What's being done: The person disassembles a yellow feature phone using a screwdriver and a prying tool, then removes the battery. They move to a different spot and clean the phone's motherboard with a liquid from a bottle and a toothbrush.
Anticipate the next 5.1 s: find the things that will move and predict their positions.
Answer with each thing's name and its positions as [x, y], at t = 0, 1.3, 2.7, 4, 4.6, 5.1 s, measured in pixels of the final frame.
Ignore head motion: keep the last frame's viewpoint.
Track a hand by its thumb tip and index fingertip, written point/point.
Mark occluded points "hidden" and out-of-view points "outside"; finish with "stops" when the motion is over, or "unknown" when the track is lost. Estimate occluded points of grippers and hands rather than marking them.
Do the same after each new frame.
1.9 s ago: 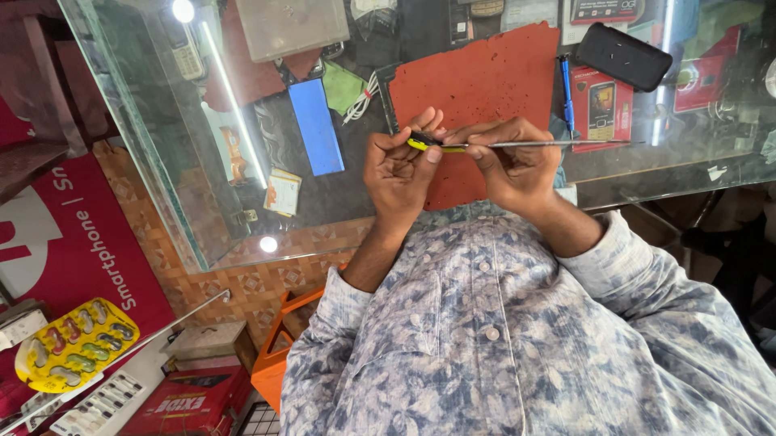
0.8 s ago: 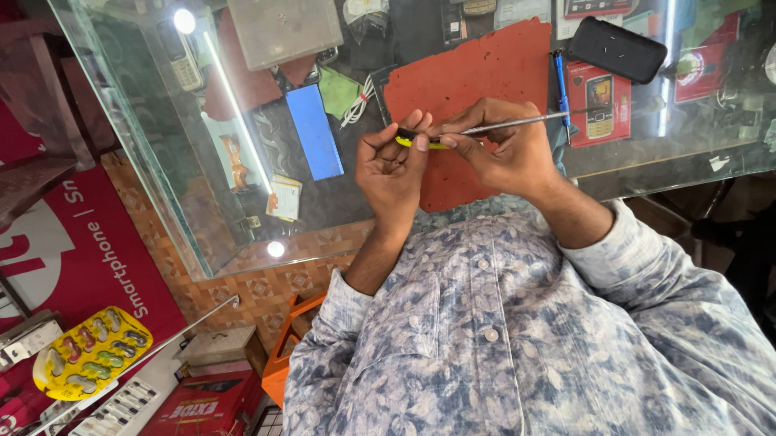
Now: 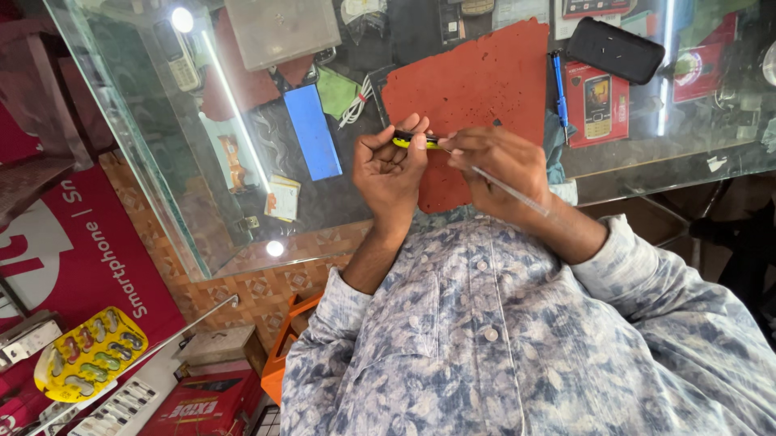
yellow phone housing: [420, 143] [418, 142] [432, 149] [431, 148] [429, 148] [469, 152]
black phone front cover: [413, 136] [415, 134] [430, 138] [431, 138] [429, 136] [470, 144]
metal prying tool: [504, 188] [492, 214] [535, 136] [539, 187] [543, 118] [538, 180]
left hand: [418, 140]/[398, 130] [423, 141]/[390, 132] [430, 146]/[408, 120] [424, 144]/[405, 120] [419, 143]/[399, 115] [425, 138]/[453, 128]
right hand: [455, 161]/[461, 160] [459, 159]/[463, 160] [483, 146]/[487, 144] [498, 153]/[498, 157] [496, 137]/[501, 134] [489, 169]/[498, 138]

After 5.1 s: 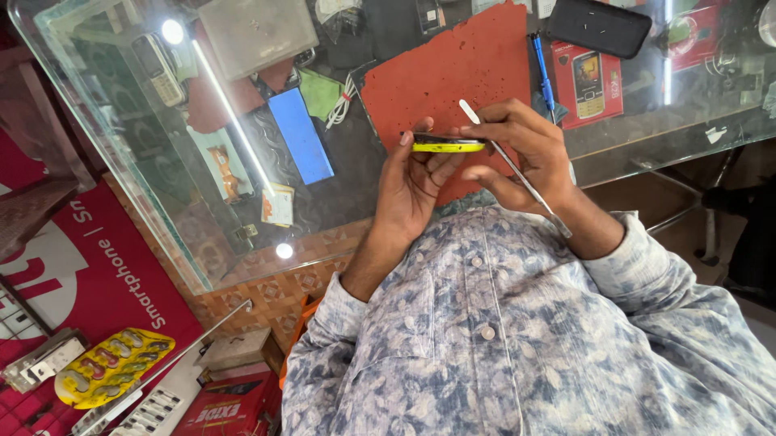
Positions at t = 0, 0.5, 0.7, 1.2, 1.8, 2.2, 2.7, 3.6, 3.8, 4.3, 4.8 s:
yellow phone housing: [447, 147] [440, 162] [437, 155] [447, 154] [450, 142] [454, 153] [446, 153] [446, 152] [447, 155] [429, 146] [433, 135]
black phone front cover: [447, 138] [447, 150] [438, 140] [448, 144] [451, 143] [453, 142] [450, 143] [448, 142] [450, 144] [430, 135] [435, 123]
metal prying tool: [515, 170] [500, 187] [519, 172] [553, 156] [508, 229] [547, 84] [573, 171] [523, 124] [537, 67] [527, 195] [548, 133]
left hand: [404, 136]/[432, 123] [479, 163]/[435, 112] [465, 141]/[434, 104] [473, 149]/[452, 106] [475, 129]/[461, 98] [477, 145]/[452, 101] [473, 146]/[446, 102] [464, 138]/[448, 102] [468, 146]/[448, 105] [457, 142]/[426, 95] [451, 135]/[414, 107]
right hand: [466, 162]/[471, 130] [456, 163]/[454, 135] [476, 141]/[478, 115] [476, 157]/[485, 148] [474, 155]/[474, 163] [478, 141]/[485, 128] [473, 153]/[486, 154] [462, 143]/[464, 138] [467, 139]/[470, 129] [460, 150]/[462, 155] [462, 132]/[473, 128]

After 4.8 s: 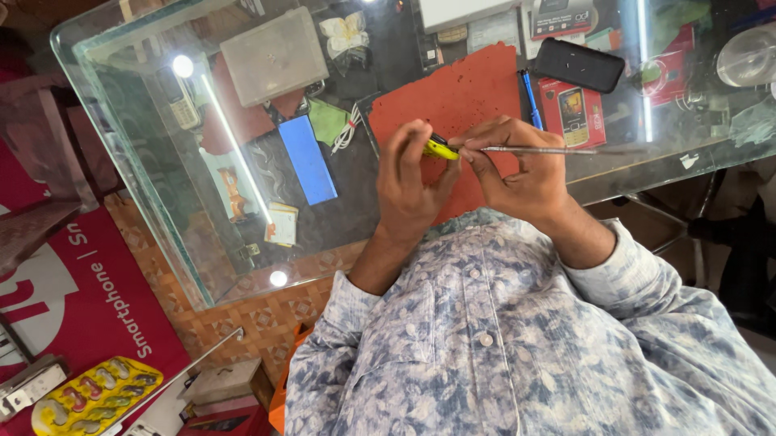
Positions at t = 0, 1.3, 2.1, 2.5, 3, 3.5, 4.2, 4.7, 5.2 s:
yellow phone housing: [440, 149] [448, 152] [422, 128] stops
phone motherboard with screen: hidden hidden [433, 136] [422, 159] [434, 166] [441, 175] [409, 167] [432, 142] [383, 144]
black phone front cover: [440, 140] [442, 143] [426, 129] [420, 159] [433, 164] [439, 170] [418, 157] [442, 120] [575, 79]
metal prying tool: [546, 150] [493, 172] [489, 191] [527, 181] [554, 165] [535, 114] [472, 197] [484, 183] [633, 135]
left hand: [454, 152]/[422, 125] [429, 155]/[412, 103] [451, 155]/[422, 101] [449, 157]/[415, 117] [464, 168]/[429, 122] [466, 178]/[454, 130] [395, 146]/[401, 95] [424, 139]/[434, 126] [422, 155]/[377, 118]
right hand: [466, 148]/[476, 144] [452, 173]/[457, 132] [456, 177]/[456, 145] [483, 153]/[487, 141] [486, 151]/[488, 148] [489, 129]/[487, 134] [440, 187]/[442, 172] [463, 149]/[471, 146] [607, 90]/[599, 91]

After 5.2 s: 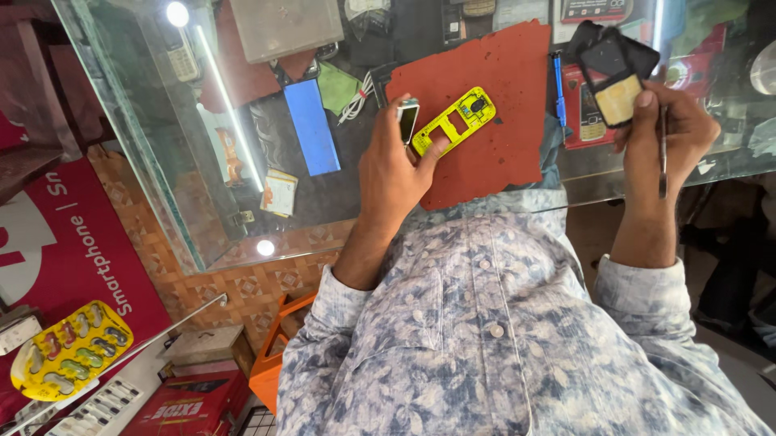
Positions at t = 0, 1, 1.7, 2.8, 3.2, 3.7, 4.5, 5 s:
phone motherboard with screen: [406, 125] [435, 135] [340, 180] [174, 142] [216, 132] [267, 102] [474, 127] [562, 137]
black phone front cover: [612, 80] [612, 44] hidden hidden hidden hidden hidden hidden
metal prying tool: [663, 145] [621, 91] hidden hidden hidden hidden hidden hidden
dark brown plastic chair: [34, 125] [34, 125] [34, 125] [34, 125] [96, 165] [159, 193] hidden hidden
left hand: [445, 141]/[404, 96] [444, 133]/[442, 124] [308, 193]/[337, 153] [84, 268]/[103, 265] [115, 256]/[104, 278] [157, 290]/[135, 326] [313, 249]/[295, 261] [330, 217]/[328, 226]
right hand: [645, 95]/[635, 95] [624, 82]/[617, 56] [442, 156]/[448, 121] [198, 139]/[152, 140] [233, 129]/[199, 126] [278, 105]/[258, 94] [531, 211]/[529, 207] [563, 140]/[553, 139]

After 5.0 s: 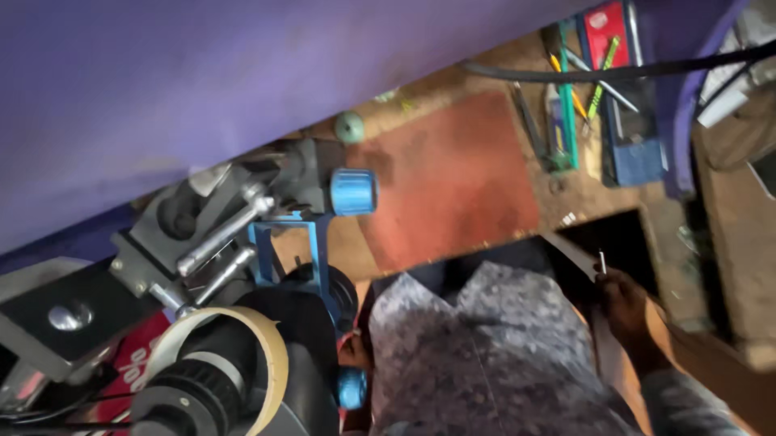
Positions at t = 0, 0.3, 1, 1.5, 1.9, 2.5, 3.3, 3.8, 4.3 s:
phone motherboard with screen: [603, 266] [611, 235] [526, 224] [517, 223] [520, 226] [521, 227] [532, 219] [555, 214] [561, 211]
white keypad membrane: hidden hidden [540, 237] [525, 240] [523, 246] [525, 246] [541, 239] [560, 237] [567, 242]
left hand: [369, 329]/[364, 337] [369, 296]/[371, 300] [517, 226]/[519, 215] [515, 222]/[511, 224] [520, 223]/[515, 227] [520, 226]/[516, 228] [534, 217]/[528, 221] [554, 212]/[547, 218] [555, 205]/[555, 212]
right hand: [604, 270]/[593, 267] [608, 243]/[610, 237] [534, 242]/[545, 215] [533, 236]/[535, 223] [534, 239]/[534, 228] [534, 239]/[533, 230] [553, 231]/[559, 226] [570, 232]/[577, 227] [583, 238]/[584, 245]

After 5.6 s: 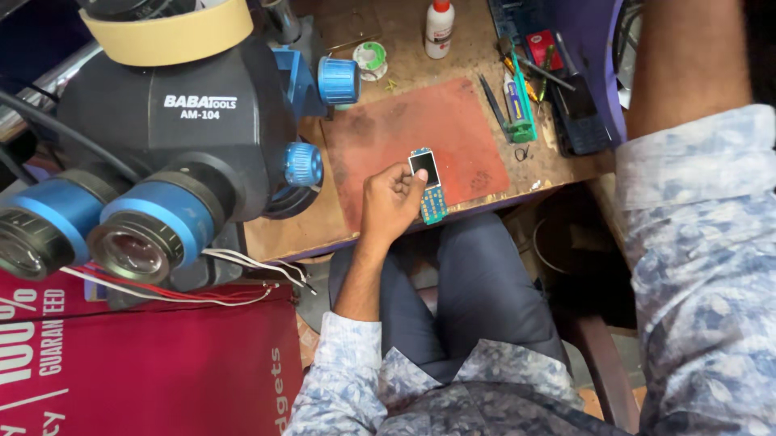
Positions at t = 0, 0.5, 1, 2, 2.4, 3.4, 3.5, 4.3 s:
phone motherboard with screen: [428, 185] [414, 186] [410, 208] [361, 213] [354, 233] [354, 242] stops
white oil bottle with red cap: [439, 28] [439, 28] [439, 28] [436, 96] [442, 208] [434, 234] [441, 232] [449, 214]
left hand: [423, 172]/[418, 187] [410, 172]/[407, 182] [404, 212]/[404, 201] [348, 214]/[313, 193] [344, 235]/[320, 218] [343, 244]/[318, 227] stops

